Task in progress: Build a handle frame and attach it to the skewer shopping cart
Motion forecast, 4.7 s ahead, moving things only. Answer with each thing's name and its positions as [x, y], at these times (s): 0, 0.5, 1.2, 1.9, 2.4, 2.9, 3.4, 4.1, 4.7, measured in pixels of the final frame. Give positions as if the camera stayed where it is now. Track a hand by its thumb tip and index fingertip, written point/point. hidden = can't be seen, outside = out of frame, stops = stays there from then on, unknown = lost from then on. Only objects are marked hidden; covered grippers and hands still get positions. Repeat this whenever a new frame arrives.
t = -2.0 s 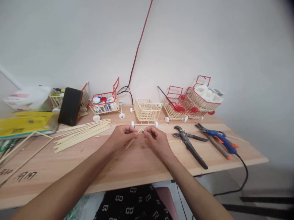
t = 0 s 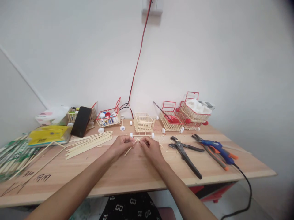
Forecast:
left hand: [138, 143]/[136, 143] [138, 143]/[137, 144] [138, 142]/[136, 143] [138, 143]/[136, 144] [135, 146]/[136, 146] [134, 148]/[137, 149] [134, 145]/[136, 146] stops

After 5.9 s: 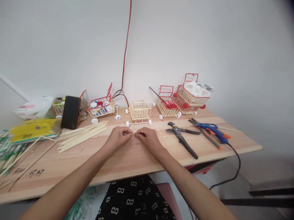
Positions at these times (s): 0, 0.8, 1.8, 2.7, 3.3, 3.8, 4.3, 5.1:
right hand: [137, 135]/[135, 137] [137, 135]/[135, 136] [142, 131]/[135, 130] stops

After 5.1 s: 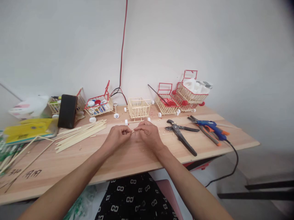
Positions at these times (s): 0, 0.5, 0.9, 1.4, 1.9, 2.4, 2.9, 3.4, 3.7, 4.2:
left hand: [129, 134]/[132, 135] [129, 134]/[132, 135] [130, 133]/[132, 136] [130, 133]/[133, 135] [130, 133]/[132, 135] [129, 134]/[132, 136] [130, 133]/[132, 134] [131, 131]/[133, 129] [131, 131]/[134, 130] [131, 132]/[134, 131]

